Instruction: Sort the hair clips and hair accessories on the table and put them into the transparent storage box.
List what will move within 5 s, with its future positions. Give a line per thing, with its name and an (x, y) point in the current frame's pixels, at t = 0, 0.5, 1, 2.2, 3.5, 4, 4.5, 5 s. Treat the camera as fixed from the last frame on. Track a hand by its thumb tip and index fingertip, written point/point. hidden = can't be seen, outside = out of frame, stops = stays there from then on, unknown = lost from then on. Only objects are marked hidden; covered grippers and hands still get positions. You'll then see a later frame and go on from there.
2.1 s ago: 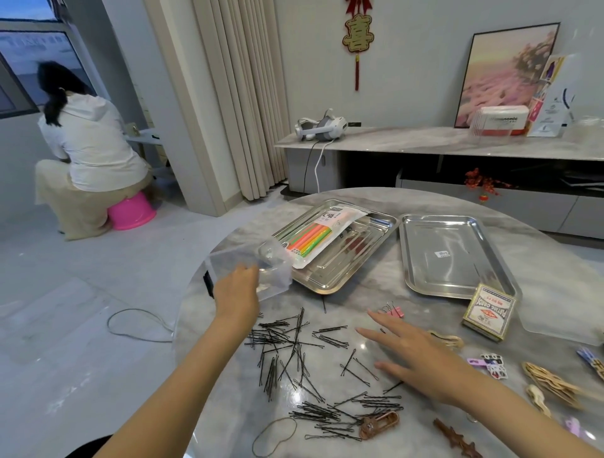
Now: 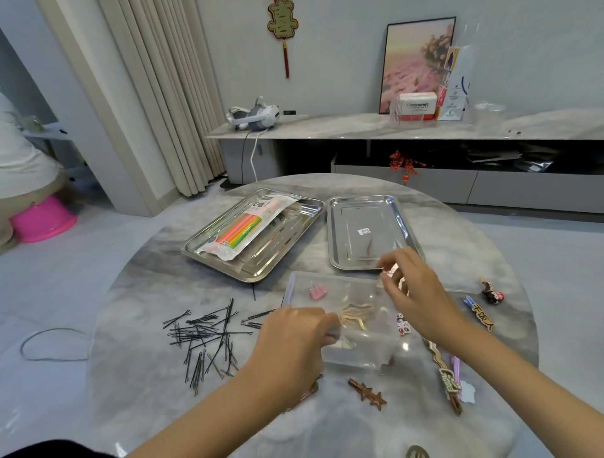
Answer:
transparent storage box: (342, 319) (331, 378) (318, 453) (314, 429) (330, 335) stops
gold metal hair clip: (396, 276) (377, 353) outside (355, 444) (317, 331) (318, 327) (318, 327) hidden
pink binder clip: hidden (376, 356) (371, 350) (339, 430) (317, 330) (317, 328) (317, 328) hidden
brown star hair clip: (368, 394) (368, 394) (368, 394) hidden hidden (346, 306) (319, 333) (319, 333)
brown oblong hair clip: (304, 395) (304, 395) hidden hidden hidden (281, 337) (283, 316) (331, 311)
right hand: (381, 273)/(377, 269) (362, 362)/(355, 345) (363, 352)/(358, 350) (341, 451)/(335, 437) (379, 340)/(374, 342) (338, 287)/(342, 280) (313, 292)/(305, 288) (354, 313)/(348, 298)

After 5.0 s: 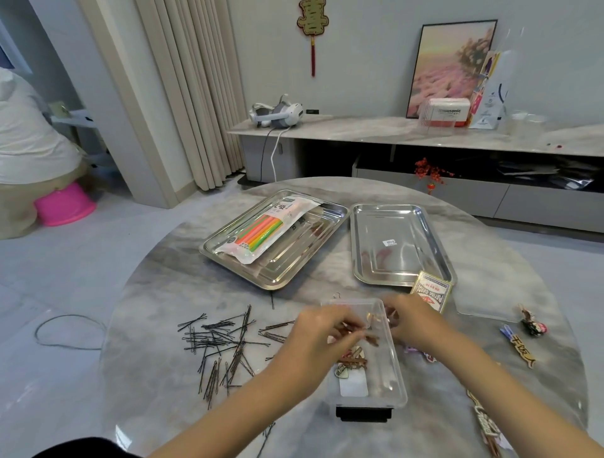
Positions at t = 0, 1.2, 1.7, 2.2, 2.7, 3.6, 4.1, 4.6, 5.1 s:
transparent storage box: (362, 357) (325, 354) (314, 357) (316, 351) (308, 343) (381, 364) (358, 344) stops
pink binder clip: hidden (324, 343) (314, 343) (319, 340) (339, 346) (382, 359) (372, 347) (373, 345) hidden
pink binder clip: (341, 308) (341, 308) (354, 302) (369, 294) hidden hidden hidden hidden hidden
brown oblong hair clip: (359, 331) (318, 382) (311, 379) (310, 374) (323, 373) (348, 371) (337, 348) stops
beige wavy hair clip: hidden (343, 357) (334, 354) (335, 354) hidden hidden (374, 372) stops
plain purple hair clip: (503, 414) (503, 414) (503, 414) (503, 414) (503, 414) (503, 414) (486, 413) (432, 330) (377, 351)
left hand: (363, 331)/(364, 322) (308, 316)/(320, 289) (302, 319)/(298, 307) (312, 301)/(306, 292) (370, 388)/(362, 331) (376, 404)/(389, 326) (336, 378)/(318, 293) (332, 371)/(320, 295) (333, 371)/(320, 293)
right hand: (380, 332)/(373, 316) (356, 293)/(350, 289) (343, 323)/(333, 309) (370, 293)/(363, 292) (347, 323)/(334, 308) (460, 399)/(478, 371) (462, 381)/(460, 368) (429, 310)/(425, 304) (404, 313)/(400, 306)

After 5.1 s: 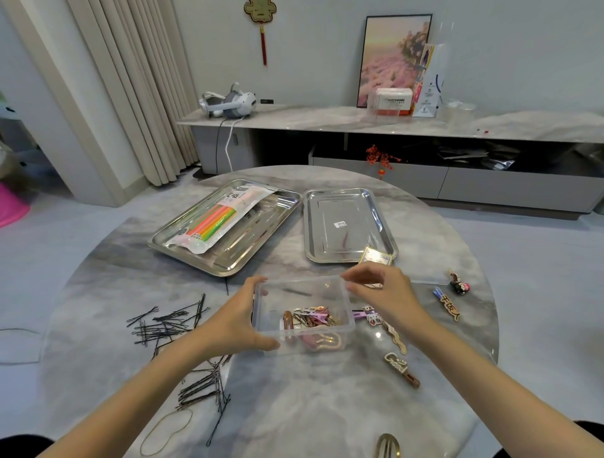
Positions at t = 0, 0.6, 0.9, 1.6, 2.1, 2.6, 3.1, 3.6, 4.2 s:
purple hair clip with white patterned charm: (367, 314) (364, 312) (366, 313) (306, 319) (305, 319) (306, 318) (305, 316) (305, 317) hidden
bunch of tan hair clips: hidden hidden hidden hidden (409, 319) (393, 318) (374, 301) (350, 280) (322, 318)
right hand: (346, 283)/(342, 277) (360, 312)/(352, 297) (366, 316)/(362, 300) (348, 295)/(331, 290) (384, 327)/(419, 311) (393, 321)/(395, 308) (384, 325)/(392, 329) (349, 255)/(338, 264) (352, 260)/(336, 262)

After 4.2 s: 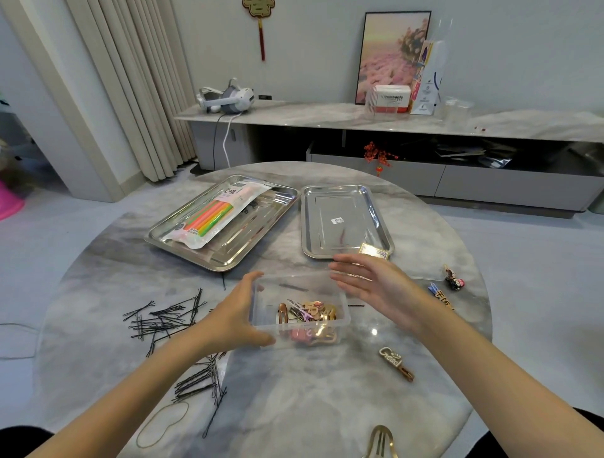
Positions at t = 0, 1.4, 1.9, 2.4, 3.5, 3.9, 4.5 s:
brown hair clip with cream lettering: (396, 364) (304, 310) (305, 310) (304, 309) hidden hidden hidden
blue hair clip with gold lettering: (441, 296) (441, 296) (435, 289) (427, 309) (356, 310) (320, 310) (320, 312)
black and red cartoon hair clip: (454, 280) (454, 280) hidden hidden (316, 289) hidden hidden
clear plastic lid: (418, 263) (418, 263) (418, 263) (408, 273) (419, 282) stops
gold playing card box: (372, 254) (372, 254) (372, 254) (366, 266) stops
right hand: (349, 255)/(332, 258) (351, 272)/(350, 266) (413, 297)/(440, 275) (414, 296)/(421, 290) (327, 297)/(320, 279) (333, 291)/(321, 282) (372, 424)/(381, 399)

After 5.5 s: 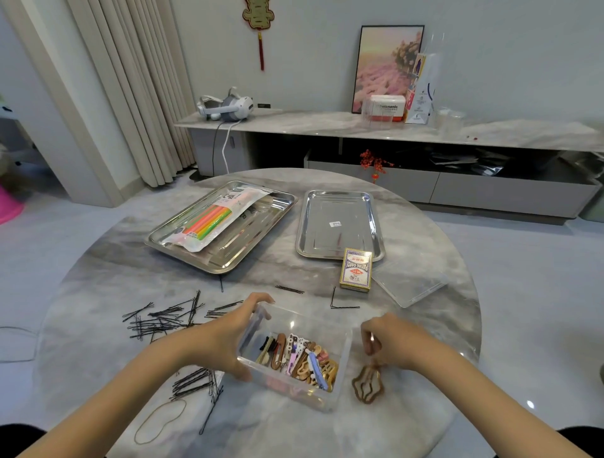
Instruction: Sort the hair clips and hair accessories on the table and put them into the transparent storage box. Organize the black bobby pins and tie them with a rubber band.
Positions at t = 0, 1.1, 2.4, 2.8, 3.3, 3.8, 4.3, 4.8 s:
transparent storage box: (295, 355) (336, 346) (354, 341) stops
brown oblong hair clip: (278, 350) (314, 349) hidden hidden hidden hidden hidden hidden
purple hair clip with white patterned charm: (295, 350) (330, 342) hidden hidden hidden hidden hidden hidden
bunch of tan hair clips: (314, 369) (356, 346) (352, 348) (352, 348) (352, 348) (352, 348) (352, 348) hidden
blue hair clip with gold lettering: (317, 370) (362, 346) hidden hidden (371, 343) stops
gold snap hair clip: (372, 340) hidden (329, 342) stops
brown wavy hair clip: (368, 383) (358, 311) hidden hidden hidden hidden hidden hidden
bunch of black bobby pins: hidden (235, 325) (235, 325) (239, 317) (255, 323) (256, 321) (252, 303) (247, 310)
left hand: (256, 377)/(276, 299) (341, 389)/(304, 303) (228, 298)/(223, 281) (245, 311)/(244, 309) (255, 328)/(253, 318) (249, 321)/(250, 319) (261, 303)/(267, 302) (258, 309)/(266, 300)
right hand: (374, 355)/(373, 351) (331, 318)/(333, 317) (292, 302)/(303, 310) (310, 295)/(314, 291) (325, 307)/(329, 293) (314, 305)/(314, 293) (269, 293)/(269, 296) (240, 303)/(250, 312)

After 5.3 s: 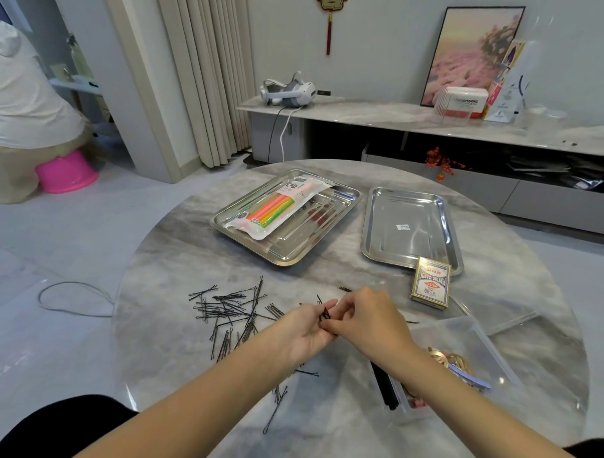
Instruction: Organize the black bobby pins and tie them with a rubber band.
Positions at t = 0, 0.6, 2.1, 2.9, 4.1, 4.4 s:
bunch of black bobby pins: (325, 314) (329, 304) (338, 327) (337, 304) (276, 311) (290, 314)
left hand: (332, 307)/(344, 303) (328, 301)/(338, 295) (334, 322)/(348, 318) (341, 298)/(357, 311) (286, 309)/(298, 305) (293, 303)/(307, 308)
right hand: (318, 322)/(329, 320) (345, 290)/(348, 294) (349, 323)/(346, 322) (344, 303)/(340, 304) (314, 296)/(317, 309) (291, 308)/(294, 315)

